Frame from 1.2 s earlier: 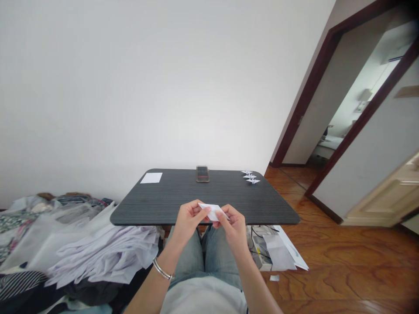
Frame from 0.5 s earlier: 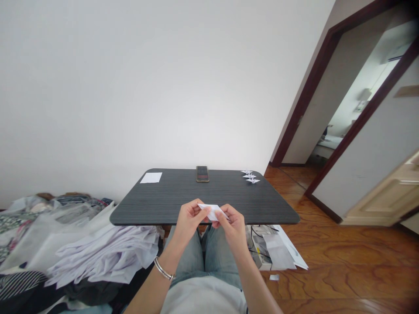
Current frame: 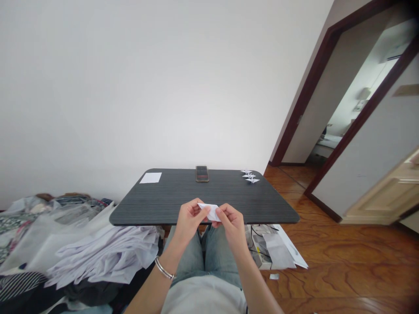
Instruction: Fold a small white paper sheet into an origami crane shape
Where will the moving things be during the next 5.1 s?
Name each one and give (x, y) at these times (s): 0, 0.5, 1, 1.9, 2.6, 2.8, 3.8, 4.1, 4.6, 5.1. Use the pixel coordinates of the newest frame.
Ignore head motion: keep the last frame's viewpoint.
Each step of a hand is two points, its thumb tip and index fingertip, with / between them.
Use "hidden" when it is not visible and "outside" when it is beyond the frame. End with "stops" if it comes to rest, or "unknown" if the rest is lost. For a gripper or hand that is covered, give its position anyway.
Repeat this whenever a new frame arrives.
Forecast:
left hand: (213, 208)/(208, 213) (214, 208)/(208, 216) (214, 209)/(208, 215) (211, 207)/(211, 219) (207, 204)/(207, 213) (205, 203)/(206, 212) (202, 200)/(206, 210) (213, 209)/(209, 216) (208, 207)/(210, 216) (209, 208)/(209, 215)

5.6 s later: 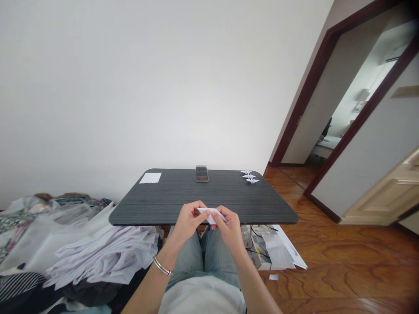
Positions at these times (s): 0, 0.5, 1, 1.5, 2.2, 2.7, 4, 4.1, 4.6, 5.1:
white folded origami paper: (211, 215) (209, 213) (210, 215) (210, 212) (210, 213) (209, 212) (210, 205) stops
left hand: (212, 211)/(208, 217) (212, 209)/(205, 216) (208, 207)/(209, 218) (204, 204)/(207, 215) (212, 214)/(206, 217) (209, 208)/(205, 212) (211, 209)/(208, 208) stops
right hand: (213, 212)/(215, 222) (215, 211)/(216, 220) (215, 211)/(217, 221) (216, 210)/(217, 219) (215, 210)/(215, 219) (214, 210)/(216, 218) (213, 211)/(211, 208) (214, 209)/(211, 210) (214, 209)/(213, 208) (214, 209)/(215, 203)

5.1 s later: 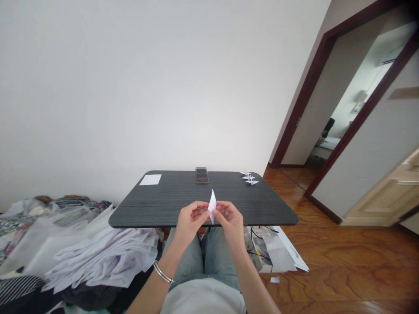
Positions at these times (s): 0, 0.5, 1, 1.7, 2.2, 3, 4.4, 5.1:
white folded origami paper: (212, 206) (213, 206) (211, 210) (208, 214) (211, 214) (211, 217) stops
left hand: (211, 213)/(211, 208) (211, 211)/(210, 207) (212, 212)/(210, 213) (207, 207)/(204, 199) (208, 212)/(207, 210) (210, 216)/(211, 214) (209, 218)/(210, 215) (206, 213)/(207, 211)
right hand: (215, 210)/(216, 205) (217, 210)/(218, 207) (216, 211)/(219, 207) (213, 212)/(211, 212) (214, 212)/(214, 211) (214, 215)/(216, 217) (219, 215)/(219, 218) (218, 216)/(219, 219)

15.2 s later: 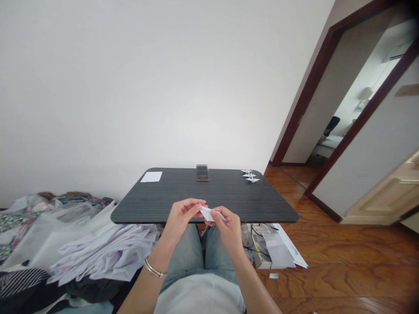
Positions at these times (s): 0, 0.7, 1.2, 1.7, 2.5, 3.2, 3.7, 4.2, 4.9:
left hand: (204, 205)/(206, 203) (202, 204)/(206, 202) (203, 210)/(201, 209) (202, 209)/(199, 211) (205, 210)/(202, 209) (205, 209)/(202, 207) (205, 208)/(202, 208) (206, 208)/(203, 209) (203, 205)/(205, 206)

